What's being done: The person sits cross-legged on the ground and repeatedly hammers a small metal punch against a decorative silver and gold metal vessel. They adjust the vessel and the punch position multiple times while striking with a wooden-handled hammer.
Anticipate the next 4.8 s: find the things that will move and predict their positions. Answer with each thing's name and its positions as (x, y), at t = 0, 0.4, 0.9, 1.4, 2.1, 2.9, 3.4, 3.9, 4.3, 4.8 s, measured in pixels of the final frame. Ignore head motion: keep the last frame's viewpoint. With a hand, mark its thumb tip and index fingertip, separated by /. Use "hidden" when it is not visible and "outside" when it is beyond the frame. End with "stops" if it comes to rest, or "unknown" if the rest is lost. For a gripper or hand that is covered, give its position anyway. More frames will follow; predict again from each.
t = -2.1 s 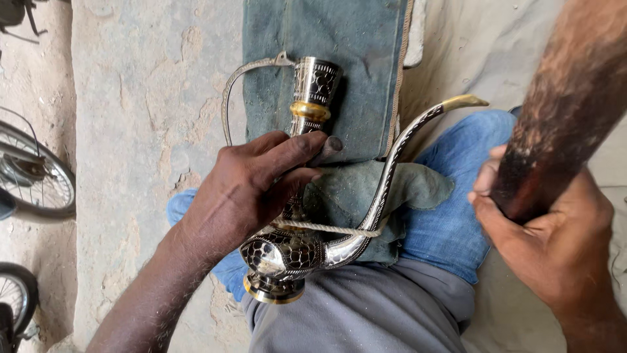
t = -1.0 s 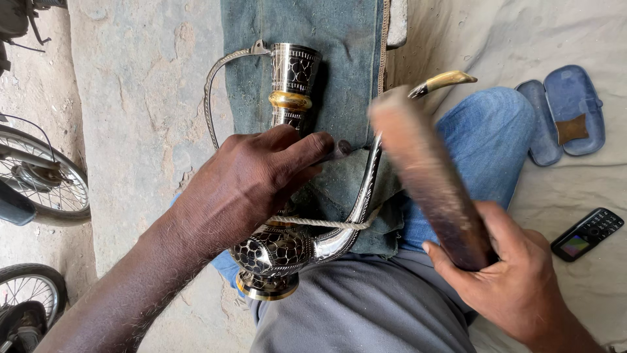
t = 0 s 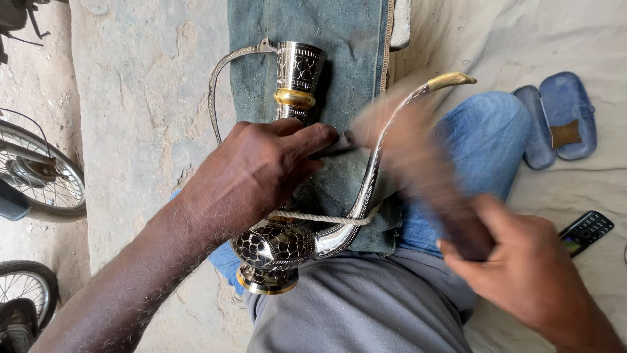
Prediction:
wooden mallet stick: (431, 181) (434, 174) (431, 191) (475, 205) (470, 205) (465, 85) (436, 66) (598, 7) (504, 57) (403, 116)
small metal punch: (336, 146) (337, 146) (336, 159) (209, 189) (198, 94) (282, 84) (285, 87) (287, 89) (202, 143) (205, 188)
engraved silver and gold ewer: (280, 212) (280, 212) (280, 212) (280, 212) (280, 212) (280, 212) (280, 212) (280, 212) (280, 212) (269, 189)
left hand: (322, 166)/(329, 136) (312, 168)/(331, 130) (301, 166)/(332, 147) (216, 193)/(207, 177) (214, 127)/(207, 99) (285, 118)/(282, 73) (288, 120)/(280, 74) (288, 121)/(282, 80) (211, 172)/(206, 142) (187, 215)/(197, 186)
right hand: (438, 243)/(461, 223) (438, 237)/(464, 218) (430, 248)/(453, 226) (444, 221)/(454, 214) (439, 213)/(450, 210) (509, 158)/(530, 92) (496, 144)/(526, 66) (487, 138)/(518, 74) (410, 169)/(438, 130) (360, 181)/(386, 150)

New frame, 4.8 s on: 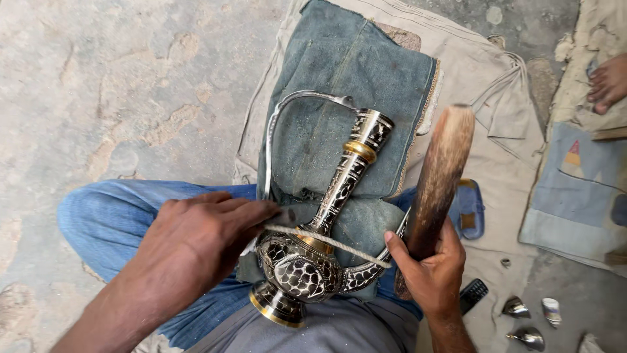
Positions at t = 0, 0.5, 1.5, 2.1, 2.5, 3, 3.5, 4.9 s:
wooden mallet stick: (434, 196) (441, 206) (510, 176) (550, 168) (577, 170) (494, 198) (535, 197) (591, 187)
small metal punch: (282, 216) (301, 159) (397, 145) (399, 149) (397, 148) (391, 150) (389, 150) (385, 153)
engraved silver and gold ewer: (319, 227) (338, 234) (331, 232) stops
left hand: (256, 238)/(274, 212) (307, 204)/(313, 179) (383, 167)/(406, 136) (386, 172)/(403, 140) (384, 170)/(405, 136) (380, 172)/(401, 137) (377, 168)/(399, 138) (369, 170)/(389, 145)
right hand: (391, 235)/(413, 215) (396, 236)/(411, 225) (534, 227)/(549, 191) (529, 236)/(550, 204) (526, 236)/(541, 214) (529, 237)/(538, 209) (532, 240)/(550, 216) (534, 230)/(563, 217)

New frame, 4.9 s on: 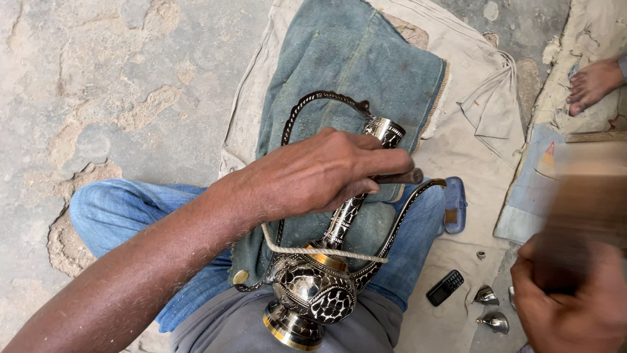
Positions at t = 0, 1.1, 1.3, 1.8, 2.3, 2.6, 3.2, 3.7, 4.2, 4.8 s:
wooden mallet stick: (578, 216) (549, 217) (561, 222) (494, 227) (486, 225) (532, 228) (502, 212) (466, 221) (518, 210) (496, 209)
small metal punch: (398, 177) (421, 183) (420, 185) (383, 112) (395, 165) (418, 184) (427, 194) (422, 192) (422, 191) (419, 187)
left hand: (381, 193)/(402, 169) (399, 197)/(433, 170) (396, 192)/(432, 172) (380, 150)/(403, 105) (379, 189)/(399, 157) (403, 202)/(432, 172) (411, 209)/(437, 182) (406, 207)/(433, 180) stops
right hand: (522, 249)/(551, 241) (503, 257)/(528, 246) (505, 258)/(529, 248) (458, 259)/(471, 241) (456, 266)/(468, 248) (472, 267)/(488, 252) (475, 261)/(487, 242) (475, 257)/(488, 238) stops

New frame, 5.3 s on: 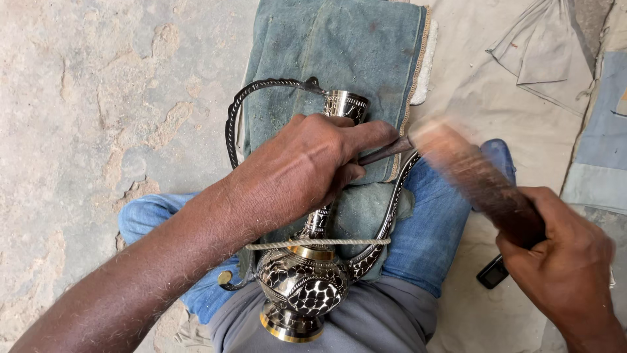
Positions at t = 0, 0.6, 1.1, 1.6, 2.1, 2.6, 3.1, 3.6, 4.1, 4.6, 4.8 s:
wooden mallet stick: (478, 183) (569, 212) (515, 171) (519, 169) (511, 171) (575, 192) (579, 169) (464, 243) (442, 243) (505, 221) (530, 163)
small metal punch: (385, 152) (382, 149) (368, 142) (376, 154) (377, 154) (377, 155) (376, 157) (132, 143) (132, 205) (360, 126) (369, 131)
left hand: (366, 173)/(395, 133) (360, 171)/(390, 129) (357, 175)/(363, 143) (361, 180)/(384, 136) (363, 178)/(386, 141) (362, 178)/(387, 139) (360, 180)/(388, 144) (176, 168)/(160, 143) (150, 222)/(139, 206) (347, 157)/(356, 120) (351, 159)/(365, 125)
right hand: (496, 221)/(515, 196) (518, 204)/(544, 184) (483, 230)/(494, 211) (507, 226)/(523, 198) (496, 228)/(514, 200) (494, 222)/(514, 202) (504, 220)/(525, 209) (430, 259)/(440, 247) (418, 250)/(424, 249) (447, 257)/(470, 230) (455, 226)/(480, 195)

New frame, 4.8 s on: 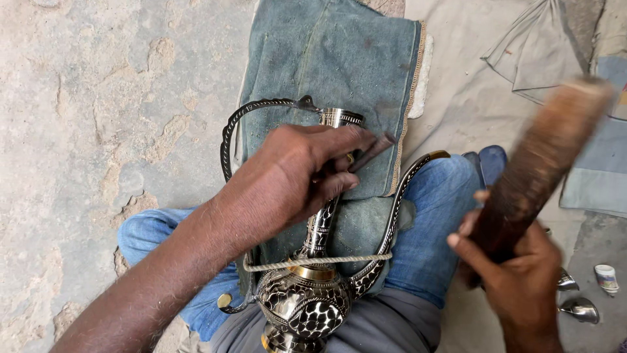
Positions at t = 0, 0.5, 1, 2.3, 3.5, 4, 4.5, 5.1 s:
wooden mallet stick: (534, 178) (489, 162) (457, 225) (592, 163) (501, 178) (514, 174) outside (623, 69)
small metal punch: (371, 153) (374, 155) (210, 159) (316, 183) (323, 184) stops
left hand: (354, 182)/(367, 148) (362, 178)/(381, 141) (227, 171)/(220, 151) (308, 216)/(318, 189) (313, 218)/(325, 179) (314, 217)/(326, 180) stops
right hand: (460, 242)/(484, 210) (501, 207)/(523, 161) (427, 235)/(436, 227) (491, 259)/(515, 220) (603, 223)/(573, 176) (611, 204)/(583, 163) (621, 248)/outside (600, 228)/(563, 168)

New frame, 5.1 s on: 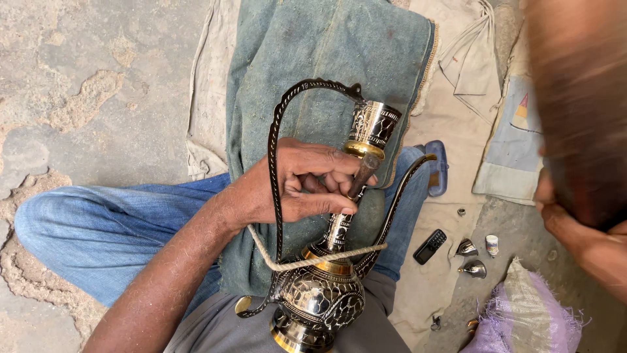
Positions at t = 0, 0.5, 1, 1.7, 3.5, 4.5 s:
wooden mallet stick: (583, 113) (514, 155) (492, 180) (608, 96) (534, 160) (581, 107)
small metal punch: (362, 177) (366, 177) (360, 184) (350, 161) (346, 177) (368, 170)
left hand: (351, 212)/(369, 179) (351, 213)/(367, 176) (350, 213)/(358, 183) (347, 204)/(353, 174) (340, 212)/(353, 184) (356, 208)/(373, 171)
right hand: (550, 221)/(531, 177) (558, 219)/(536, 165) (556, 218)/(553, 183) (569, 200)/(580, 160) (625, 189)/(619, 170) (572, 215)/(574, 161)

